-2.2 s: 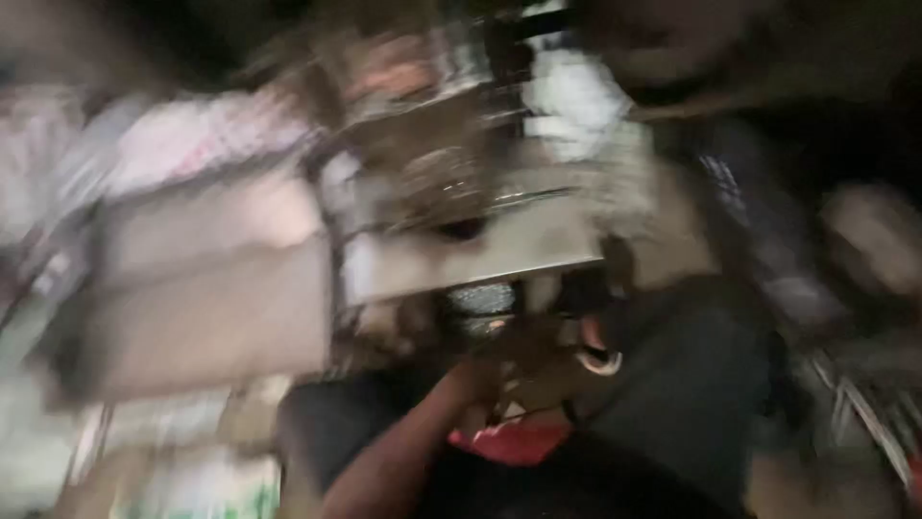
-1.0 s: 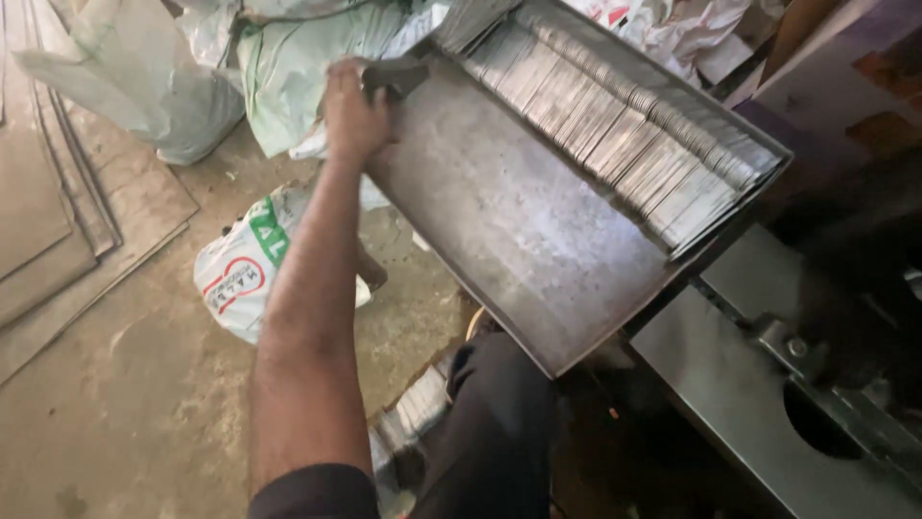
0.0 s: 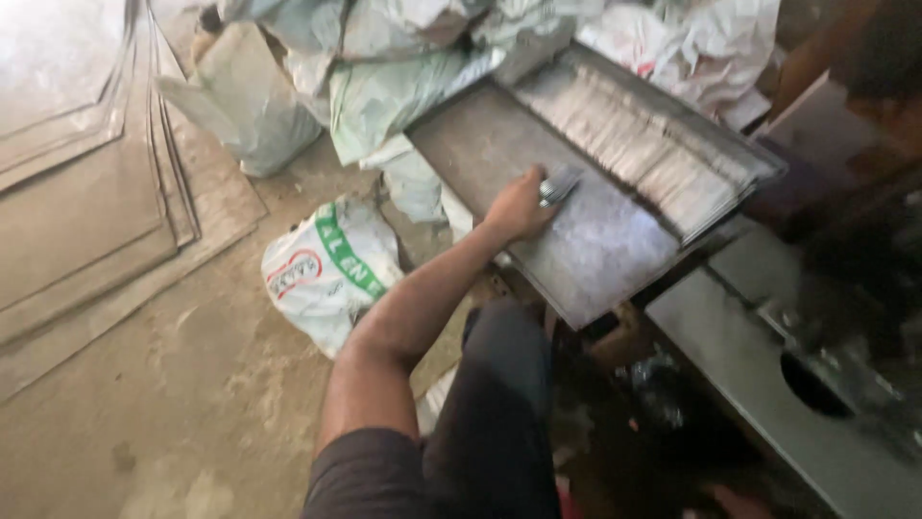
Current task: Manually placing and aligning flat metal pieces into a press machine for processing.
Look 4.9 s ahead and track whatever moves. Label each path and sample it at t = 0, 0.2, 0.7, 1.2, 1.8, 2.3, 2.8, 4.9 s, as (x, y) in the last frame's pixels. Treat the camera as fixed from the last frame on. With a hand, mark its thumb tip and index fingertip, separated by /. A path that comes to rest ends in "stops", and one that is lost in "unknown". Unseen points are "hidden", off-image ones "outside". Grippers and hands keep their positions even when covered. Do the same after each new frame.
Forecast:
stack of notched metal plates: (555, 190) (612, 236) (622, 251) (633, 280) (730, 286) (742, 292) (733, 294) (747, 308)
left hand: (555, 206)/(542, 177) (613, 240)/(599, 215) (627, 260)/(625, 224) (643, 277)/(647, 260) (681, 321)/(728, 314) (740, 324)/(782, 289) (678, 328)/(690, 299) (573, 177)/(578, 157)
right hand: (689, 500)/(710, 488) outside/(702, 498) outside/(708, 508) outside/(724, 515) outside/(709, 497) outside/(719, 504) outside/(713, 499) outside

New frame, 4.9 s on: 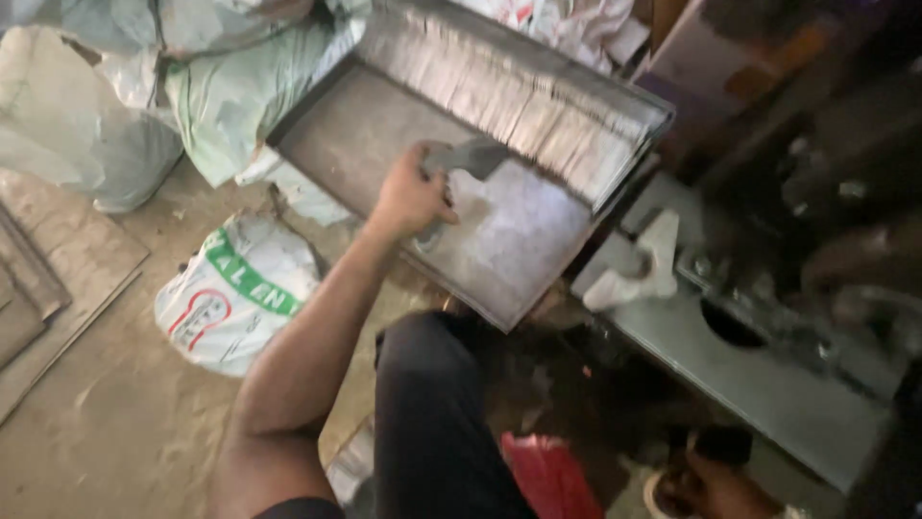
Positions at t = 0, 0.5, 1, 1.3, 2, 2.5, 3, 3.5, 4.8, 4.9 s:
stack of notched metal plates: (458, 173) (507, 309) (523, 312) (522, 317) (494, 327) (490, 316) (499, 317) (496, 314) (573, 326) (604, 341)
thin bunch of metal plates: hidden hidden hidden hidden hidden (581, 278) (572, 285) (529, 288) hidden hidden
left hand: (446, 172)/(447, 149) (489, 276)/(501, 237) (512, 267)/(518, 246) (505, 252)/(518, 252) (507, 236)/(523, 249) (501, 224)/(532, 258) (499, 228)/(535, 256) (502, 236)/(535, 248) (548, 281)/(556, 259) (586, 289)/(594, 262)
right hand: (667, 505)/(667, 481) outside/(687, 501) outside/(678, 506) (670, 504)/(683, 499) (495, 372)/(523, 333) (584, 304)/(585, 284) (604, 263)/(596, 267) (565, 242)/(569, 231) (599, 518)/(601, 480) outside/(600, 483)

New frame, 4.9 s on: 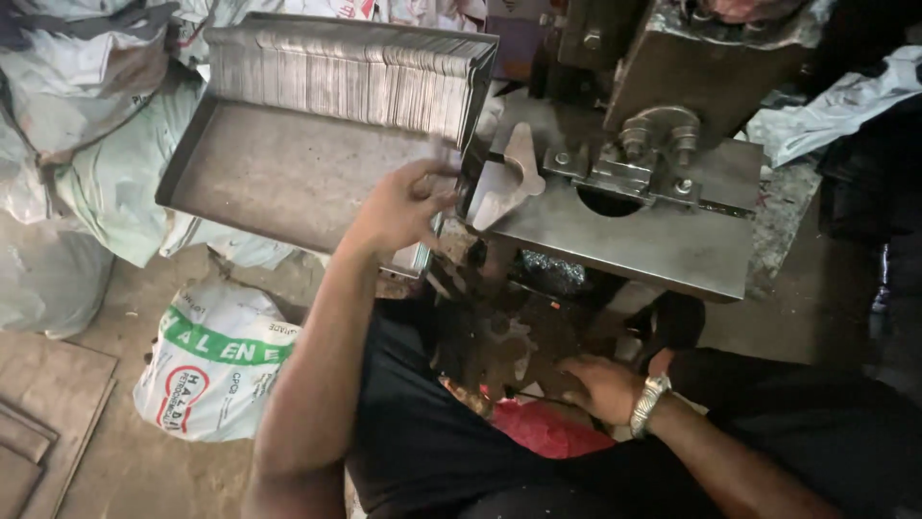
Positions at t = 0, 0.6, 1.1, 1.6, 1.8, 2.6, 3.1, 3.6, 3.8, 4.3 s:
stack of notched metal plates: (429, 216) (510, 155) (514, 164) (509, 172) stops
flat notched metal plate: hidden hidden hidden (519, 163) (551, 171) (614, 215) (617, 207) (619, 212) (622, 209) (579, 287)
left hand: (454, 197)/(456, 173) (525, 181)/(538, 149) (504, 202)/(499, 182) (496, 213)/(512, 178) (537, 222)/(551, 185) (607, 268)/(615, 234) (606, 265)/(613, 232) (607, 266)/(617, 231) (612, 262)/(621, 230) (545, 231)/(537, 201)
right hand: (568, 398)/(562, 367) (567, 407)/(563, 370) (560, 411)/(550, 382) (577, 416)/(573, 407) (585, 405)/(564, 380) (646, 269)/(647, 244) (636, 232)/(637, 218) (645, 247)/(629, 217) (640, 261)/(624, 222) (585, 281)/(583, 274)

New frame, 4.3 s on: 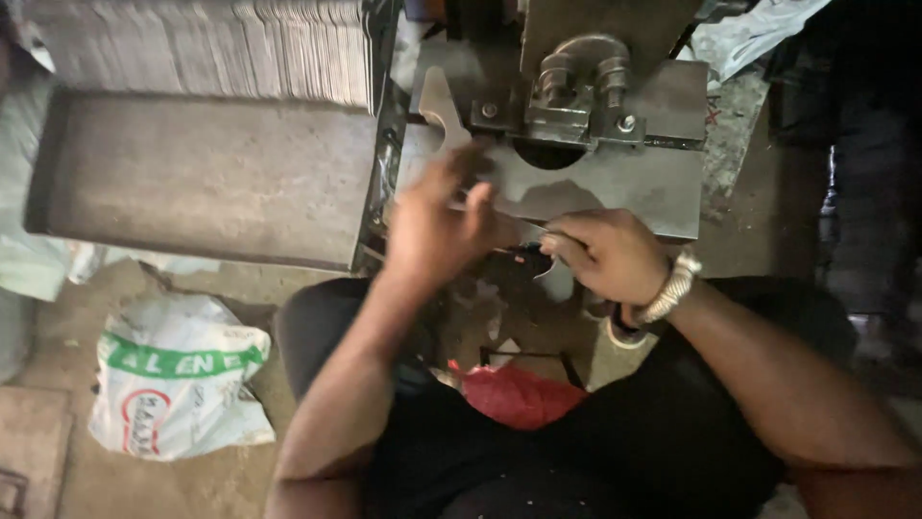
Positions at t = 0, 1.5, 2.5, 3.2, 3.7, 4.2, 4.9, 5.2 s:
flat notched metal plate: (545, 245) hidden (563, 173) (566, 182) (609, 196) (662, 143) (668, 130) (668, 130)
flat notched metal plate: hidden hidden hidden (500, 130) (571, 164) (569, 159) (572, 150) (564, 217)
right hand: (550, 238)/(547, 229) (496, 334)/(494, 324) (578, 166)/(568, 169) (580, 160)/(574, 170) (634, 183)/(629, 183) (679, 122)/(686, 119) (582, 210)/(564, 177) (573, 213)/(564, 212)

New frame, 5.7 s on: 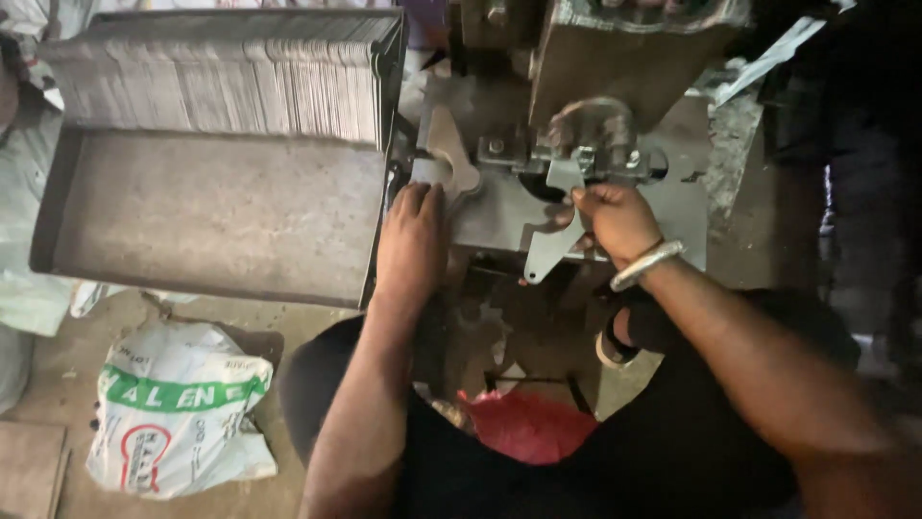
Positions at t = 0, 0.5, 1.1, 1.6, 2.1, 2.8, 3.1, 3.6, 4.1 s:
flat notched metal plate: (565, 219) (566, 219) (658, 175) (671, 173) (671, 173) (671, 173) (671, 173) (671, 173) hidden
flat notched metal plate: hidden (530, 199) (566, 197) (575, 194) (570, 188) (565, 219) (563, 221) (567, 227) (659, 165)
flat notched metal plate: hidden hidden hidden hidden hidden hidden hidden (535, 236) (570, 191)
left hand: (435, 218)/(434, 186) (516, 251)/(526, 221) (562, 254)/(564, 225) (569, 254)/(572, 216) (567, 253)/(568, 232) (442, 210)/(438, 190) (436, 216)/(438, 186) (543, 265)/(547, 235) (567, 250)/(565, 215)
right hand: (574, 192)/(565, 207) (593, 207)/(584, 209) (674, 149)/(679, 143) (826, 219)/(774, 209) (588, 249)/(568, 214) (577, 195)/(563, 207) (573, 191)/(559, 201) (582, 210)/(583, 227) (673, 142)/(677, 143)

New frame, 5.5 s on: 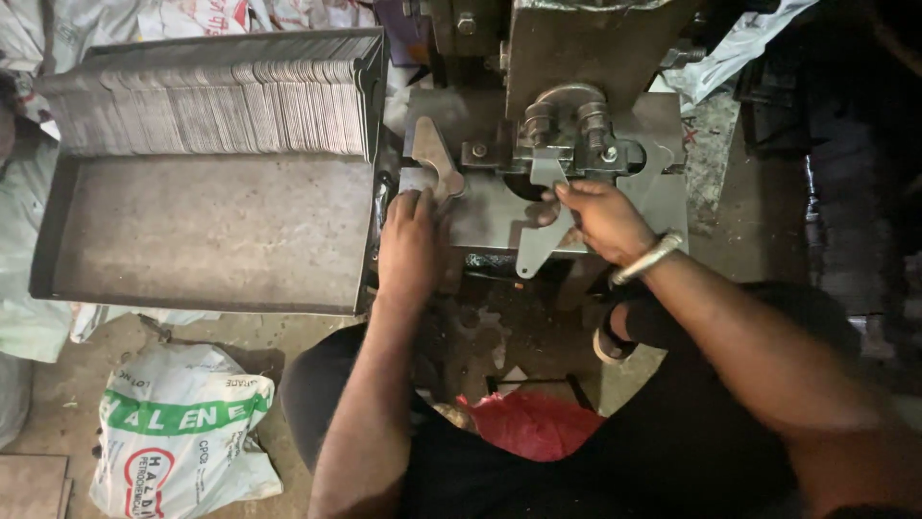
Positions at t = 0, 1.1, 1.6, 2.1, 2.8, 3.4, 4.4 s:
flat notched metal plate: (555, 213) (696, 181) (662, 177) (655, 174) (655, 174) (655, 174) hidden
flat notched metal plate: hidden (568, 202) (562, 203) (559, 200) (557, 238) (558, 225) (653, 176)
rust-stained notched metal plate: hidden hidden hidden hidden (439, 174) (449, 172) (564, 204)
left hand: (444, 223)/(428, 190) (567, 260)/(574, 226) (562, 255)/(561, 224) (558, 247)/(559, 219) (454, 220)/(444, 193) (442, 218)/(447, 188) (560, 258)/(564, 222)
right hand: (560, 191)/(544, 205) (703, 170)/(709, 167) (658, 149)/(669, 145) (607, 190)/(608, 180) (559, 231)/(550, 241) (566, 202)/(553, 214) (668, 156)/(676, 148)

